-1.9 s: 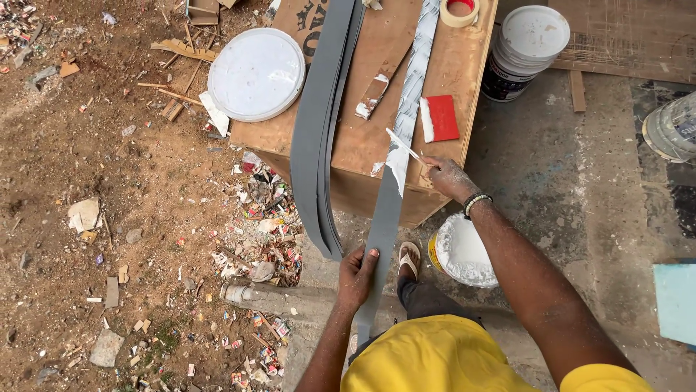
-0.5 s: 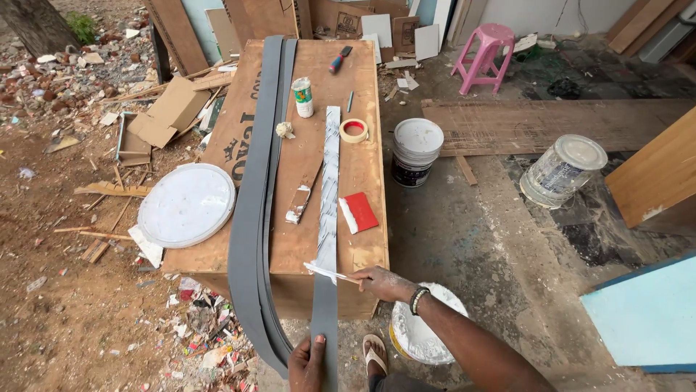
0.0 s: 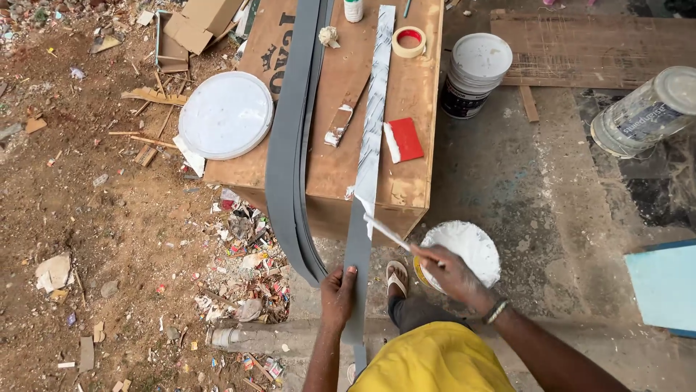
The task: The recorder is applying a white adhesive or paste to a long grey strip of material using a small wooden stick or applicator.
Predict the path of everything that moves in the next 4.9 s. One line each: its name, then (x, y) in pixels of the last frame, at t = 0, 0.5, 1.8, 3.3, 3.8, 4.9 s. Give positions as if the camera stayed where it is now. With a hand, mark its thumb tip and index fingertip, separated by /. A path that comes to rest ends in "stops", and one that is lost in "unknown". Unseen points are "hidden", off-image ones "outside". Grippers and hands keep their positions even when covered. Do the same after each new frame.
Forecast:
long grey strip with white paste: (367, 191) (363, 202) (370, 209) (360, 200) (361, 201) (363, 181)
wooden applicator stick: (405, 245) (388, 223) (391, 269) (392, 212) (396, 263) (405, 249)
left hand: (352, 268)/(360, 277) (356, 264)/(364, 270) (351, 266)/(361, 262) (354, 292)/(355, 288) (345, 285)/(343, 278) (347, 265)/(347, 262)
right hand: (421, 258)/(412, 243) (403, 229)/(393, 220) (405, 288)/(399, 267) (405, 217)/(395, 208) (412, 270)/(402, 255) (419, 264)/(408, 247)

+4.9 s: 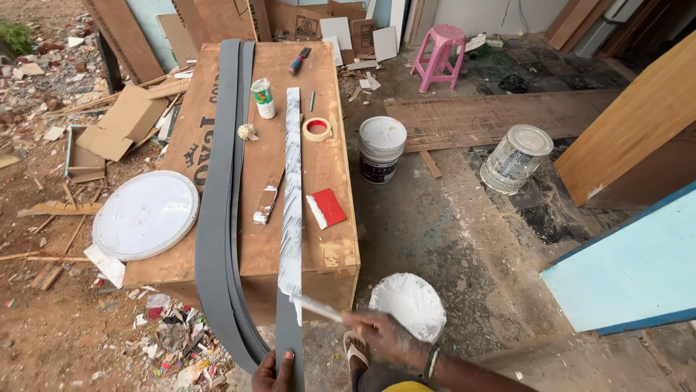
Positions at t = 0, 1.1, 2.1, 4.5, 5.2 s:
long grey strip with white paste: (290, 261) (289, 286) (283, 281) (277, 326) (292, 309)
wooden applicator stick: (339, 317) (342, 365) (339, 343) (452, 354) (464, 350)
left hand: (289, 353)/(289, 350) (277, 365)/(289, 350) (269, 349)/(280, 332) outside outside
right hand: (354, 328)/(343, 314) (360, 375)/(345, 357) (340, 376)/(341, 358) (454, 353)/(447, 349) (471, 342)/(450, 341)

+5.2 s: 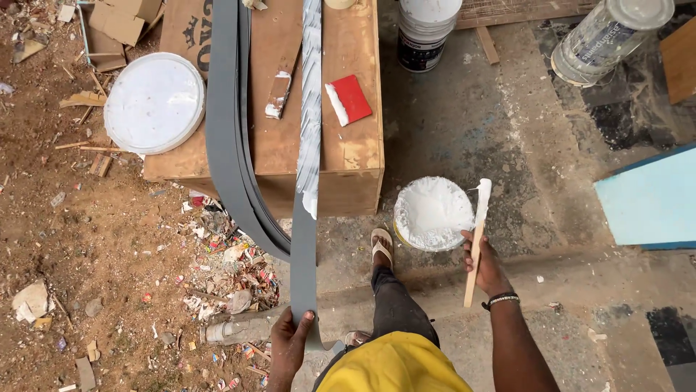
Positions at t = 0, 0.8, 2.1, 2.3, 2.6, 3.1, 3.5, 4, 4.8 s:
long grey strip with white paste: (307, 191) (307, 198) (305, 202) (307, 200) (305, 206) (300, 203) (303, 174) (307, 179) (298, 220)
wooden applicator stick: (476, 243) (401, 220) (378, 267) (373, 203) (331, 196) (348, 257) (330, 166) (327, 224) (334, 219)
left hand: (309, 314)/(310, 313) (315, 306)/(316, 305) (316, 299)/(316, 299) (316, 300)/(316, 301) (315, 299)/(315, 299) (310, 293)/(312, 299) (306, 281)/(308, 281) (311, 275)/(312, 271) (306, 289)/(307, 286)
right hand: (485, 236)/(464, 233) (400, 215)/(390, 219) (380, 259)/(374, 268) (376, 212)/(367, 199) (341, 205)/(334, 192) (364, 267)/(354, 254) (341, 180)/(337, 170) (342, 243)/(335, 229) (344, 228)/(338, 216)

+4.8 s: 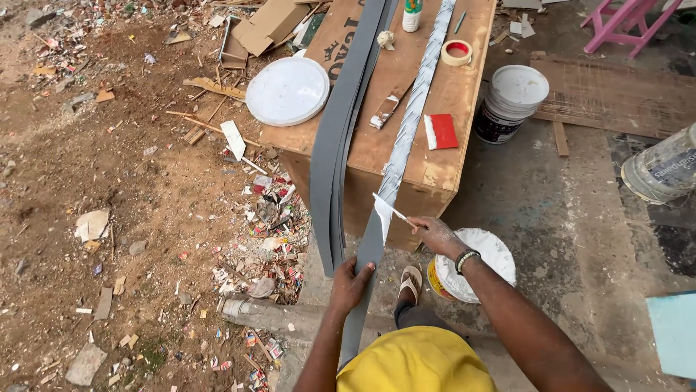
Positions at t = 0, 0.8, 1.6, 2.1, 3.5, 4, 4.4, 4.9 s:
long grey strip with white paste: (384, 205) (382, 223) (388, 203) (388, 212) (380, 197) (379, 201) (377, 205) (375, 209)
wooden applicator stick: (407, 220) (412, 291) (392, 266) (424, 240) (406, 218) (401, 293) (394, 282) (370, 279)
left hand: (371, 264)/(369, 264) (360, 273)/(368, 264) (356, 305)/(358, 306) (358, 307)/(361, 310) (350, 277)/(352, 271) unknown
right hand: (414, 230)/(409, 220) (394, 303)/(396, 292) (399, 292)/(405, 271) (432, 258)/(429, 243) (415, 232)/(408, 220) (419, 311)/(413, 294) (391, 310)/(394, 301) (360, 294)/(362, 290)

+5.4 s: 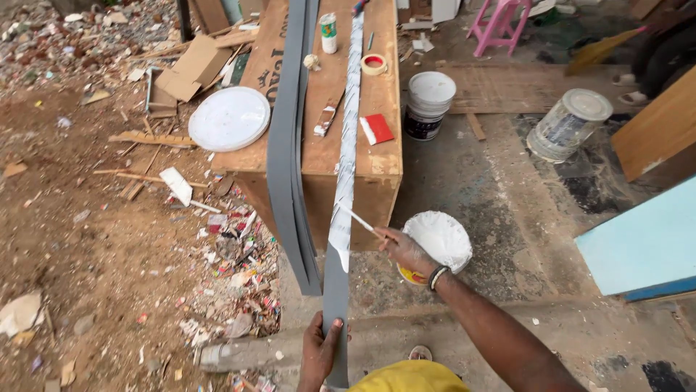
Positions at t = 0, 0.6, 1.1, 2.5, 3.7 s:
long grey strip with white paste: (341, 218) (342, 235) (344, 244) (326, 270) (344, 258)
wooden applicator stick: (372, 230) (357, 278) (388, 303) (362, 274) (373, 343)
left hand: (339, 319)/(339, 318) (347, 325)/(348, 325) (345, 335)/(346, 335) (316, 350)/(317, 335) (322, 345)/(328, 329)
right hand: (387, 242)/(377, 230) (383, 279)/(365, 275) (407, 313)/(393, 297) (384, 289)/(372, 274) (391, 363)/(384, 341)

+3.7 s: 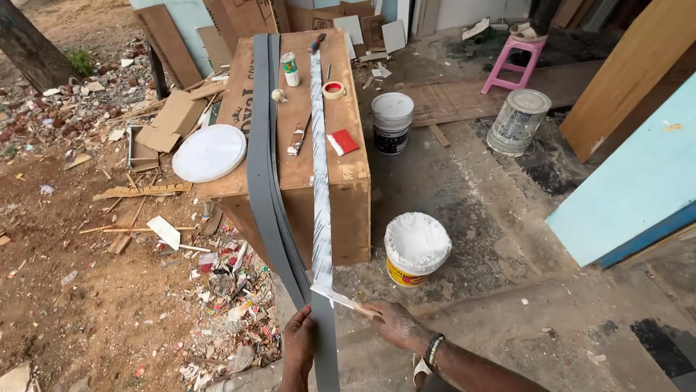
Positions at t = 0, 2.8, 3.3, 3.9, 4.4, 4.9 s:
long grey strip with white paste: (322, 240) hidden hidden (336, 240) (340, 258) (334, 264)
wooden applicator stick: (355, 306) (431, 235) (456, 234) (447, 249) (393, 322) (384, 317)
right hand: (372, 320)/(364, 304) (436, 245)/(437, 240) (457, 230)/(449, 235) (454, 241)/(436, 247) (395, 318)/(392, 333) (395, 329)/(382, 311)

